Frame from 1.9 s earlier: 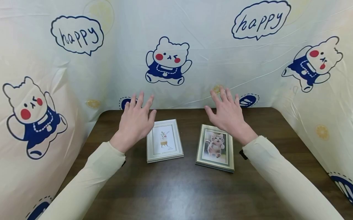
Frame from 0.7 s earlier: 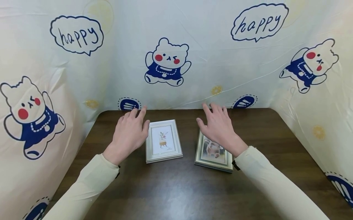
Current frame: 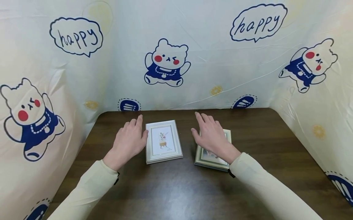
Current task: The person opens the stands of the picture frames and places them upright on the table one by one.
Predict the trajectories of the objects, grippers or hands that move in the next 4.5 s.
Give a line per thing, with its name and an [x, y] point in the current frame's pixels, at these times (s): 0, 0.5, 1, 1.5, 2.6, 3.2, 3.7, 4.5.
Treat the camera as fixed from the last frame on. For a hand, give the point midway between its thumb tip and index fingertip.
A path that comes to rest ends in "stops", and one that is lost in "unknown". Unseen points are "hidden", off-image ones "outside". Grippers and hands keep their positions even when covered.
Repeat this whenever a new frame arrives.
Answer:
left hand: [138, 123] [138, 133] [139, 138] [140, 144] [141, 155] stops
right hand: [189, 121] [183, 130] [180, 133] [177, 137] [176, 149] [175, 151] [174, 150] [171, 137]

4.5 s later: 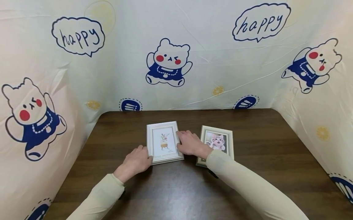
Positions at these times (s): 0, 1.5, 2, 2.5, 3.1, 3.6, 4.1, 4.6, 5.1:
left hand: [143, 157] [142, 157] [142, 156] [142, 157] [142, 154] [142, 153] [142, 148] stops

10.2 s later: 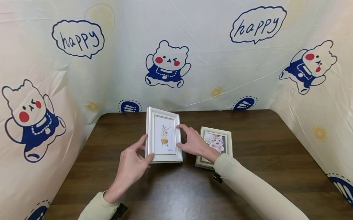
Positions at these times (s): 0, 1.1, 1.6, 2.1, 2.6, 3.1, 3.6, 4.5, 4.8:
left hand: [145, 145] [146, 145] [146, 145] [148, 144] [149, 145] [152, 145] [155, 144] [162, 145] [165, 146]
right hand: [172, 134] [169, 124] [157, 121] [154, 118] [154, 116] [155, 113] [157, 109] [159, 106] [160, 106]

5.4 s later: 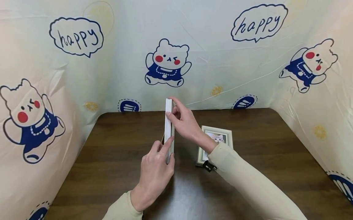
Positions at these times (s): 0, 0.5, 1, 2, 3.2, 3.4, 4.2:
left hand: [169, 147] [171, 148] [171, 147] [156, 141] [158, 141] [158, 141] [155, 141]

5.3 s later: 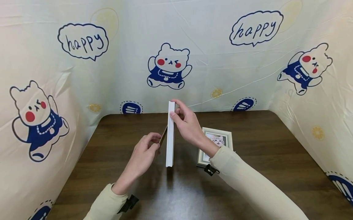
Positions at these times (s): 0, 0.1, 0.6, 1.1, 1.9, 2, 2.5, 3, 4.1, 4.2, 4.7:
left hand: [155, 141] [155, 140] [154, 140] [153, 139] [150, 137] [150, 137] [149, 137] [148, 136] [158, 143] [160, 144] [168, 149]

